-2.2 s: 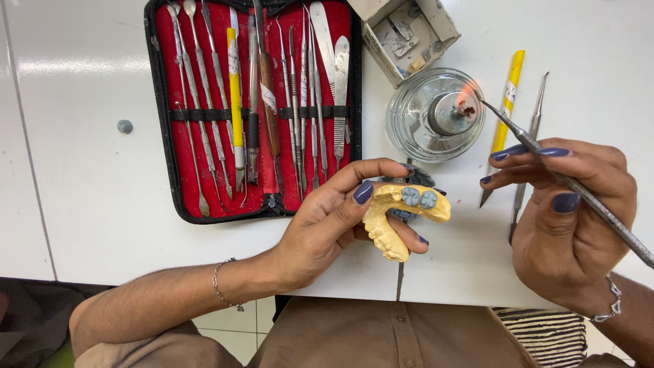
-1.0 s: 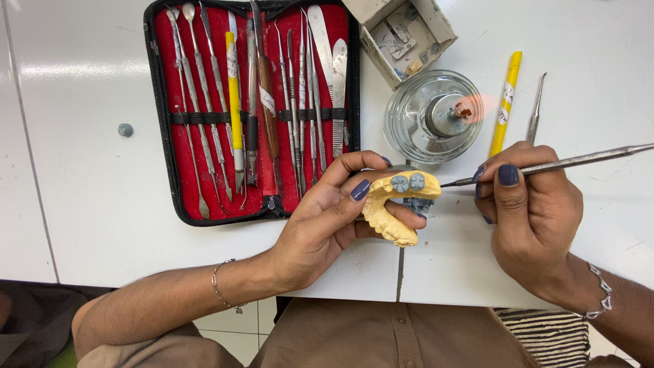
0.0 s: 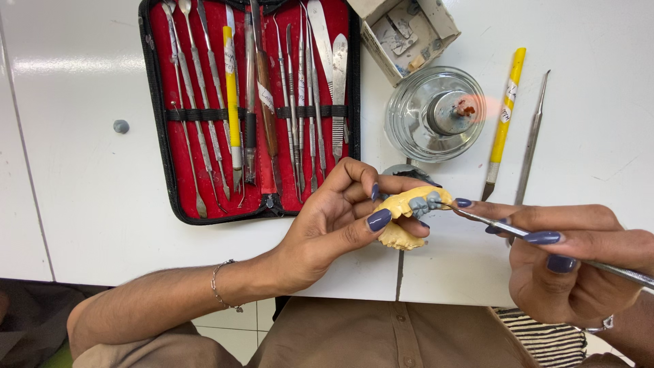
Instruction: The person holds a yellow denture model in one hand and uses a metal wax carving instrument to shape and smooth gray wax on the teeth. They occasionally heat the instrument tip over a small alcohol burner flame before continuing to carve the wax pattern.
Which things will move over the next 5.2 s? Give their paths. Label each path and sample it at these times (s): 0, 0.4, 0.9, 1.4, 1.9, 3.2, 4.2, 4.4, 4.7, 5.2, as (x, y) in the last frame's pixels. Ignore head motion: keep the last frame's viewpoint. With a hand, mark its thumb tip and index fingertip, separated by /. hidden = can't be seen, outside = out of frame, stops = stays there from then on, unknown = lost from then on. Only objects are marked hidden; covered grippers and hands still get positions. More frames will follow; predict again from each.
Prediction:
yellow denture model with gray wax teeth: (396, 208) (399, 207) (400, 206) (399, 207) (400, 208) (398, 212) (401, 222) (403, 212) stops
metal wax carving instrument: (552, 246) (553, 245) (554, 245) (553, 247) (555, 247) (538, 196) (530, 209) (536, 215) (549, 210) (541, 201)
left hand: (376, 220)/(371, 196) (378, 218)/(374, 195) (378, 220)/(374, 197) (378, 220)/(374, 195) (379, 219)/(374, 197) (379, 218)/(381, 197) (382, 231)/(399, 198) (387, 223)/(398, 196) stops
right hand: (560, 249)/(551, 219) (551, 251)/(541, 222) (552, 250)/(545, 221) (549, 252)/(543, 219) (540, 244)/(527, 222) (532, 201)/(536, 186) (515, 208)/(518, 191) (536, 221)/(527, 208) (534, 207)/(524, 207) (503, 199)/(499, 198)

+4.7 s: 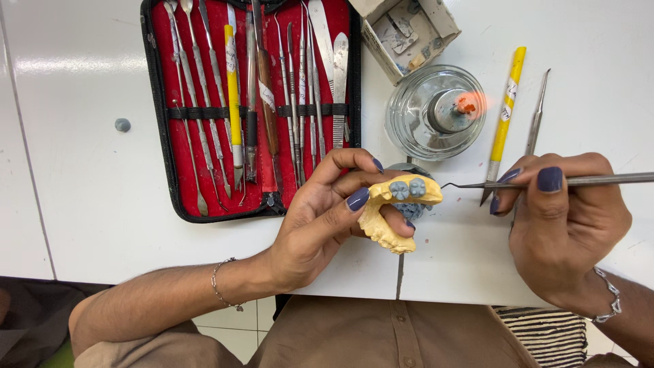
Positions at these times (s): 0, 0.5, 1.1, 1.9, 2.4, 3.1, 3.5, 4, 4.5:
yellow denture model with gray wax teeth: (379, 195) (376, 192) (377, 194) (377, 194) (377, 193) (376, 194) (377, 192) (374, 191) (374, 177)
metal wax carving instrument: (562, 182) (551, 170) (550, 175) (542, 173) (540, 173) (568, 190) (557, 186) (545, 217) (549, 225)
left hand: (357, 205)/(373, 167) (355, 198)/(372, 163) (357, 199)/(374, 168) (356, 198)/(374, 172) (356, 199)/(374, 172) (356, 199)/(374, 172) (358, 199)/(375, 172) (349, 202)/(354, 177) (349, 194)/(353, 170)
right hand: (542, 178)/(530, 181) (503, 169)/(498, 172) (508, 170)/(504, 173) (492, 171)/(490, 171) (491, 169)/(487, 170) (580, 215)/(573, 181) (543, 188)/(542, 152) (574, 228)/(543, 191) (576, 237)/(528, 211)

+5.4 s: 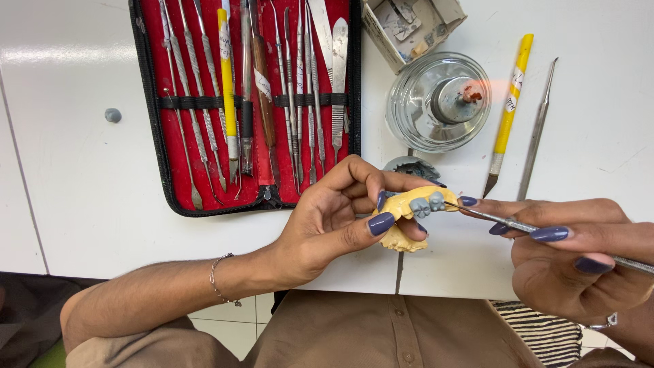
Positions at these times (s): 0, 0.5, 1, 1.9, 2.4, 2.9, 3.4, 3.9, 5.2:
metal wax carving instrument: (557, 238) (560, 238) (558, 238) (562, 238) (561, 238) (560, 243) (561, 239) (562, 239) (572, 236)
left hand: (376, 224)/(374, 200) (374, 224)/(374, 199) (379, 222)/(374, 198) (376, 223)/(373, 198) (377, 223)/(375, 199) (378, 223)/(376, 199) (377, 223)/(375, 199) (379, 222)/(374, 199) (373, 206)/(371, 187)
right hand: (593, 258)/(587, 219) (593, 249)/(580, 210) (582, 256)/(571, 218) (627, 258)/(577, 224) (535, 248)/(562, 217) (521, 272)/(545, 231) (557, 240)/(560, 218) (570, 254)/(564, 223) (610, 258)/(578, 230)

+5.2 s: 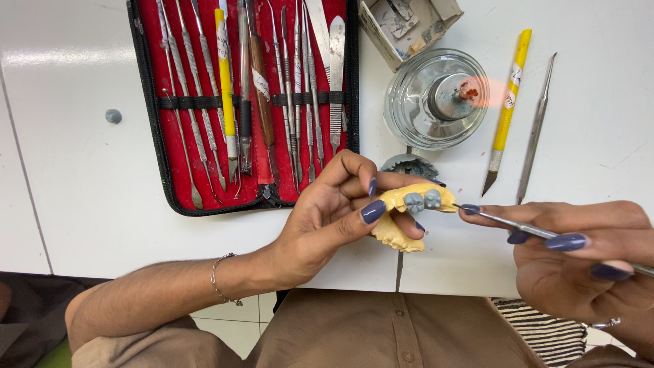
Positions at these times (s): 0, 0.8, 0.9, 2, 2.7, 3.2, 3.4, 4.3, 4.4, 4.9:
yellow denture model with gray wax teeth: (392, 202) (377, 168) (378, 161) outside outside hidden hidden outside outside outside
metal wax carving instrument: (567, 240) (573, 137) (573, 127) outside outside hidden hidden hidden hidden hidden
left hand: (370, 209)/(369, 190) (363, 149)/(371, 143) (364, 142)/(377, 137) outside outside unknown
right hand: (604, 262)/(573, 235) (564, 142)/(563, 114) (566, 134)/(561, 109) outside outside unknown

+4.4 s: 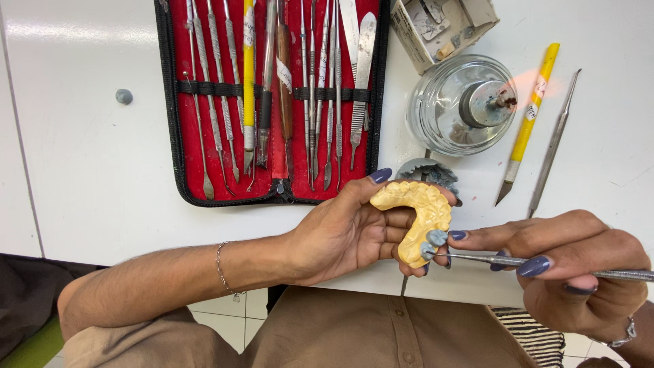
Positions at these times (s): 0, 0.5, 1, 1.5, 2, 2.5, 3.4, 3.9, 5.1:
yellow denture model with gray wax teeth: (426, 201) (448, 240) (461, 262) (468, 274) (477, 301) (453, 274) (441, 264) stops
metal wax carving instrument: (547, 267) (565, 311) (578, 336) (583, 346) outside (546, 260) (501, 255) (494, 259) (505, 258)
left hand: (386, 176)/(454, 199) (410, 217)/(472, 239) (422, 237)/(482, 259) (427, 249)/(484, 270) (438, 275)/(495, 297) (433, 254)/(465, 275) (425, 249)/(448, 265) (422, 247)/(447, 261) (424, 246)/(449, 256)
right hand: (524, 269)/(550, 257) (559, 307)/(571, 299) (570, 335)/(583, 324) (562, 332)/(588, 333) outside/(607, 366) (548, 284)/(538, 267) (505, 264)/(501, 255) (492, 257)/(487, 256) (500, 271)/(502, 253)

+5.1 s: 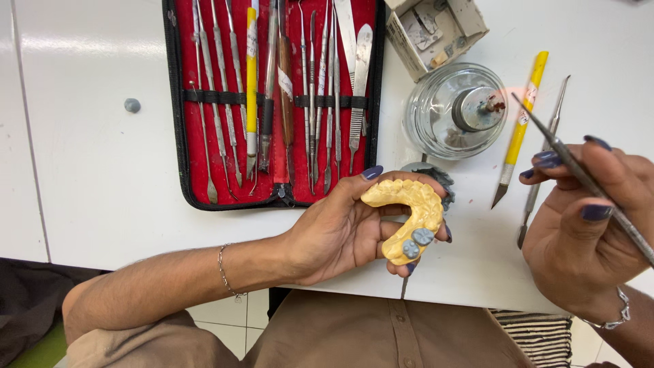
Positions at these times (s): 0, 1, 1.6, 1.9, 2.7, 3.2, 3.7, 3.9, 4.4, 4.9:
metal wax carving instrument: (585, 179) (530, 262) (530, 262) (528, 261) (528, 265) (519, 262) (512, 259) stops
left hand: (376, 170)/(436, 192) (369, 168)/(430, 199) (368, 173)/(430, 196) (372, 172)/(431, 202) (376, 175)/(432, 203) (373, 176)/(428, 204) (365, 176)/(425, 204) stops
right hand: (573, 215)/(575, 169) (542, 270)/(518, 248) (537, 264)/(518, 245) (530, 264)/(516, 248) (529, 270)/(517, 249) (528, 263)/(511, 244) (518, 264)/(502, 246) (511, 261)/(499, 242) (513, 258)/(499, 242) (520, 254)/(500, 239)

